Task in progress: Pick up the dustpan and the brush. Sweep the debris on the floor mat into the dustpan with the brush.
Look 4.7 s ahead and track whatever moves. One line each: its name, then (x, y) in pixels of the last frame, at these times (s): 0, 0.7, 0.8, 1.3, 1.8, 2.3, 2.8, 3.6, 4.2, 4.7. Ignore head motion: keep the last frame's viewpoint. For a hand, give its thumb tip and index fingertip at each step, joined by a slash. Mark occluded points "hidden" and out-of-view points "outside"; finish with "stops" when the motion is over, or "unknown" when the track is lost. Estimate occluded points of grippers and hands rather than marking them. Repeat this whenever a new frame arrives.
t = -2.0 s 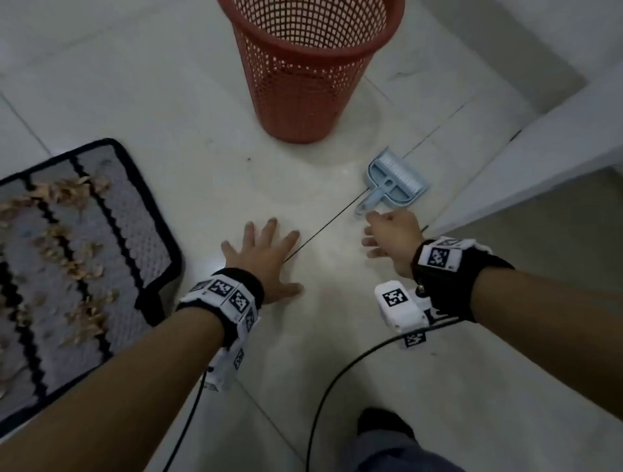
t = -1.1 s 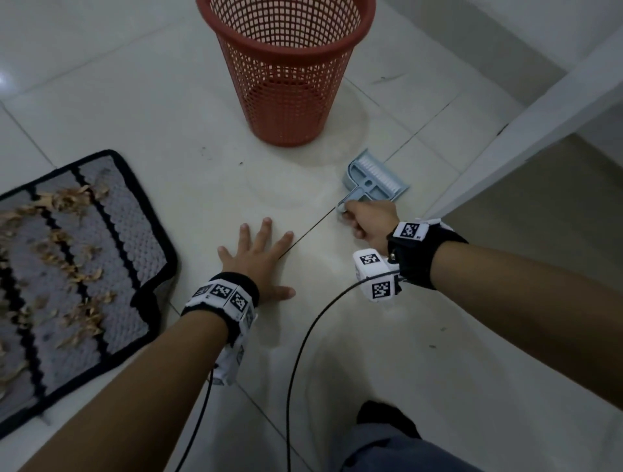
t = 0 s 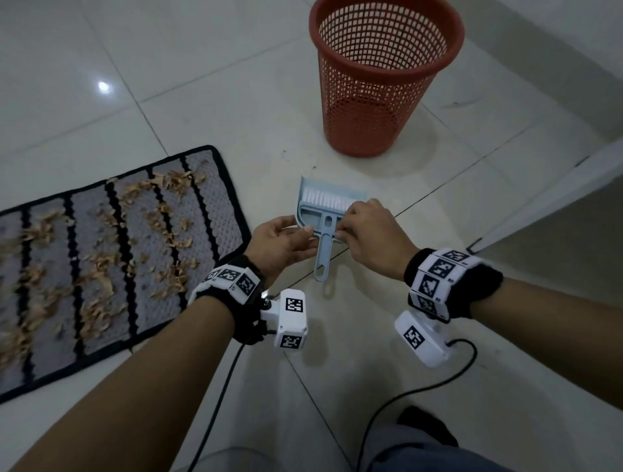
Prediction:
light blue dustpan: (326, 211) (296, 222) (267, 221) (23, 292) outside outside outside outside outside outside
small light blue hand brush: (326, 207) (313, 194) (283, 188) (34, 228) outside outside outside outside outside outside
brown flaky debris: (102, 263) (102, 263) (102, 263) (102, 263) (102, 263) (102, 263) (102, 263) outside outside outside
left hand: (311, 229)/(304, 222) (270, 224)/(277, 218) (236, 217)/(246, 214) outside/(4, 287) outside outside outside outside outside outside
right hand: (336, 231)/(336, 232) (313, 184)/(321, 196) (282, 173)/(290, 191) (21, 220)/(36, 223) outside outside outside outside outside outside

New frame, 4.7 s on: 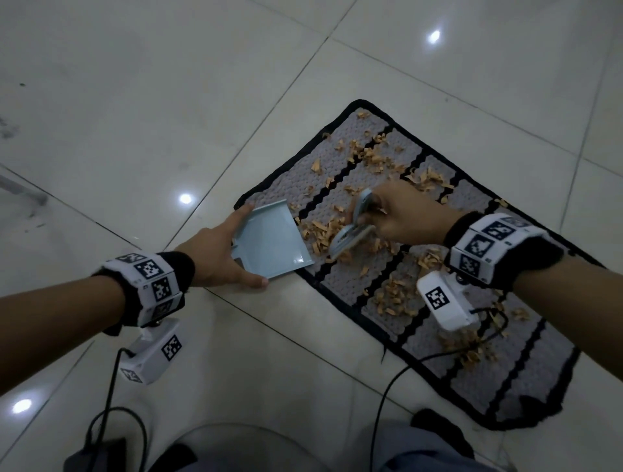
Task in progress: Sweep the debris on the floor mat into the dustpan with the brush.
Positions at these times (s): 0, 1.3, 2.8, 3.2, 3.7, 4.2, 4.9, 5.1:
light blue dustpan: (272, 241) (284, 247) (285, 238) (290, 236) (282, 237) (294, 235) (290, 234) (290, 231)
small light blue hand brush: (353, 229) (385, 164) (325, 195) (333, 174) (329, 219) (330, 182) (346, 197) (364, 215)
brown flaky debris: (321, 234) (329, 217) (294, 238) (301, 235) (293, 237) (306, 235) (306, 234) (303, 231)
left hand: (269, 283)/(250, 204) (293, 285)/(256, 214) (293, 276)/(260, 206) (299, 275)/(266, 207) (289, 275)/(259, 205) (300, 272)/(267, 207) (290, 269)/(265, 200) (286, 268)/(267, 194)
right hand: (364, 214)/(355, 224) (390, 164)/(388, 167) (342, 202)/(327, 194) (352, 184)/(338, 169) (352, 229)/(334, 217) (347, 191)/(333, 179) (368, 198)/(350, 193) (381, 210)/(362, 209)

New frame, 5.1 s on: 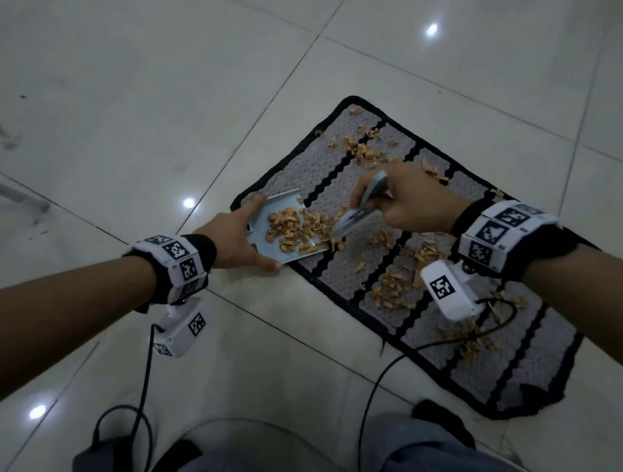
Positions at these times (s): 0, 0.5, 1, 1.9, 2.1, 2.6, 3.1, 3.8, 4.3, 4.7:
light blue dustpan: (285, 229) (285, 230) (287, 232) (292, 233) (289, 235) (294, 226) (298, 216) (309, 215) (312, 204) (319, 196)
small light blue hand brush: (357, 210) (344, 210) (349, 214) (320, 205) (323, 155) (317, 205) (320, 192) (352, 144) (363, 100) (364, 142)
brown flaky debris: (298, 229) (296, 228) (298, 230) (299, 231) (296, 233) (300, 228) (300, 224) (308, 223) (311, 211) (318, 204)
left hand: (283, 265)/(262, 193) (282, 270)/(263, 196) (285, 269)/(262, 199) (303, 270)/(264, 206) (302, 268)/(259, 209) (303, 262)/(265, 202) (306, 253)/(273, 188) (320, 249)/(280, 187) (317, 239)/(287, 178) (327, 227)/(292, 171)
right hand: (373, 205)/(355, 204) (363, 201)/(345, 209) (363, 202)/(349, 211) (327, 211)/(322, 198) (334, 155)/(323, 151) (332, 208)/(319, 202) (329, 198)/(328, 201) (362, 140)/(355, 140) (375, 97)/(365, 98) (378, 145)/(367, 141)

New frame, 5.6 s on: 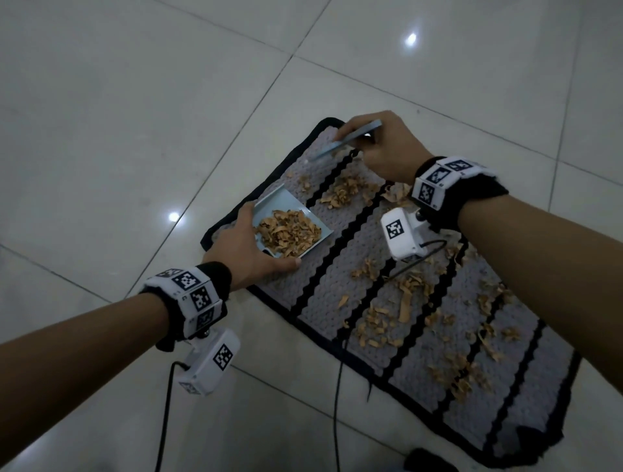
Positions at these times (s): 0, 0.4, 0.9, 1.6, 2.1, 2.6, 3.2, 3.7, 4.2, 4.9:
light blue dustpan: (289, 226) (286, 228) (291, 222) (290, 226) (304, 216) (300, 220) (303, 234) (293, 241) (243, 252) (283, 251)
small light blue hand brush: (341, 143) (323, 173) (336, 148) (368, 173) (363, 149) (348, 131) (374, 192) (314, 157) (312, 182) (378, 213)
brown flaky debris: (288, 233) (285, 236) (290, 230) (289, 234) (302, 223) (300, 226) (303, 241) (293, 247) (242, 258) (282, 258)
left hand: (302, 259)/(257, 200) (298, 263)/(254, 202) (303, 256)/(262, 193) (303, 262)/(263, 196) (309, 253)/(276, 185) (306, 253)/(273, 188) (307, 267)/(278, 200) (296, 281)/(266, 205) (242, 296)/(218, 218) (282, 293)/(256, 215)
right hand: (357, 140)/(339, 143) (344, 170)/(324, 171) (358, 147)/(337, 148) (383, 173)/(366, 171) (371, 154)/(366, 151) (356, 134)/(349, 127) (389, 189)/(375, 191) (334, 158)/(316, 157) (323, 171)/(319, 173) (378, 200)/(381, 220)

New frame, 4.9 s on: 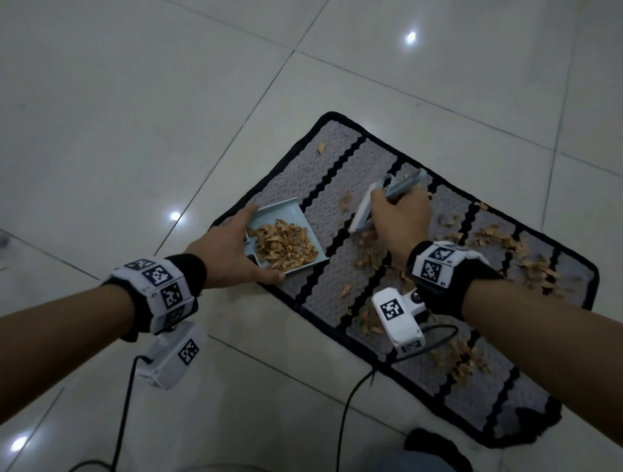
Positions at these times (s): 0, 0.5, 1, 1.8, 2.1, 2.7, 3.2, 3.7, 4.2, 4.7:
light blue dustpan: (286, 238) (287, 234) (299, 230) (325, 226) (329, 225) (334, 226) (331, 228) (308, 241) (304, 282) (310, 304)
small light blue hand brush: (379, 201) (338, 144) (371, 169) (447, 160) (400, 180) (370, 191) (360, 192) (407, 191) (342, 198) (387, 246)
brown flaky debris: (285, 245) (289, 241) (299, 237) (323, 233) (326, 231) (336, 230) (331, 232) (309, 245) (305, 287) (311, 307)
left hand: (286, 278)/(260, 204) (295, 276)/(265, 203) (304, 270)/(278, 201) (325, 261)/(302, 193) (327, 257)/(305, 188) (335, 261)/(310, 193) (332, 269)/(303, 197) (308, 284)/(280, 208) (309, 330)/(268, 248) (315, 354)/(273, 268)
right hand: (378, 188)/(381, 208) (338, 136)/(342, 144) (375, 158)/(372, 167) (449, 149)/(452, 171) (400, 185)/(399, 189) (371, 191)/(383, 213) (360, 192)/(373, 209) (425, 169)/(416, 179) (365, 198)/(351, 189) (424, 244)/(401, 238)

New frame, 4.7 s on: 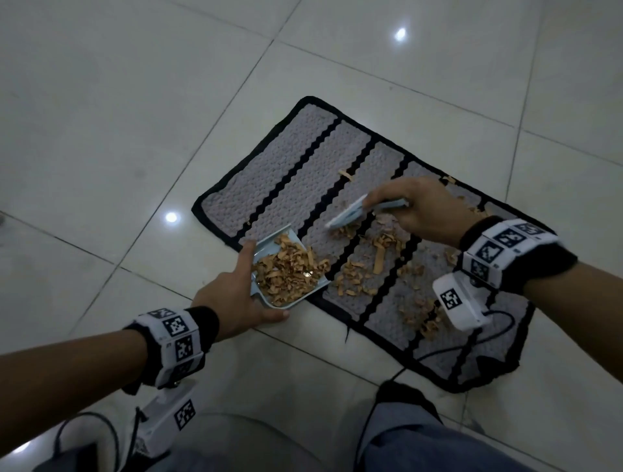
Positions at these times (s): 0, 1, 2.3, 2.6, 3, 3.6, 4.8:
light blue dustpan: (287, 268) (275, 267) (321, 261) (319, 264) (301, 254) (305, 260) (320, 265)
small light blue hand brush: (355, 211) (367, 204) (336, 228) (343, 226) (385, 245) (381, 258) (386, 227)
brown flaky debris: (288, 271) (275, 271) (321, 262) (320, 265) (301, 253) (306, 259) (321, 263)
left hand: (291, 312)/(253, 237) (278, 312)/(242, 234) (325, 301)/(290, 229) (321, 307)/(295, 235) (294, 296)/(283, 220) (292, 302)/(286, 224) (319, 312)/(295, 234)
right hand: (389, 208)/(368, 204) (383, 197)/(377, 193) (342, 219)/(342, 222) (355, 216)/(349, 213) (403, 228)/(395, 231) (395, 244)/(382, 250) (383, 223)/(395, 238)

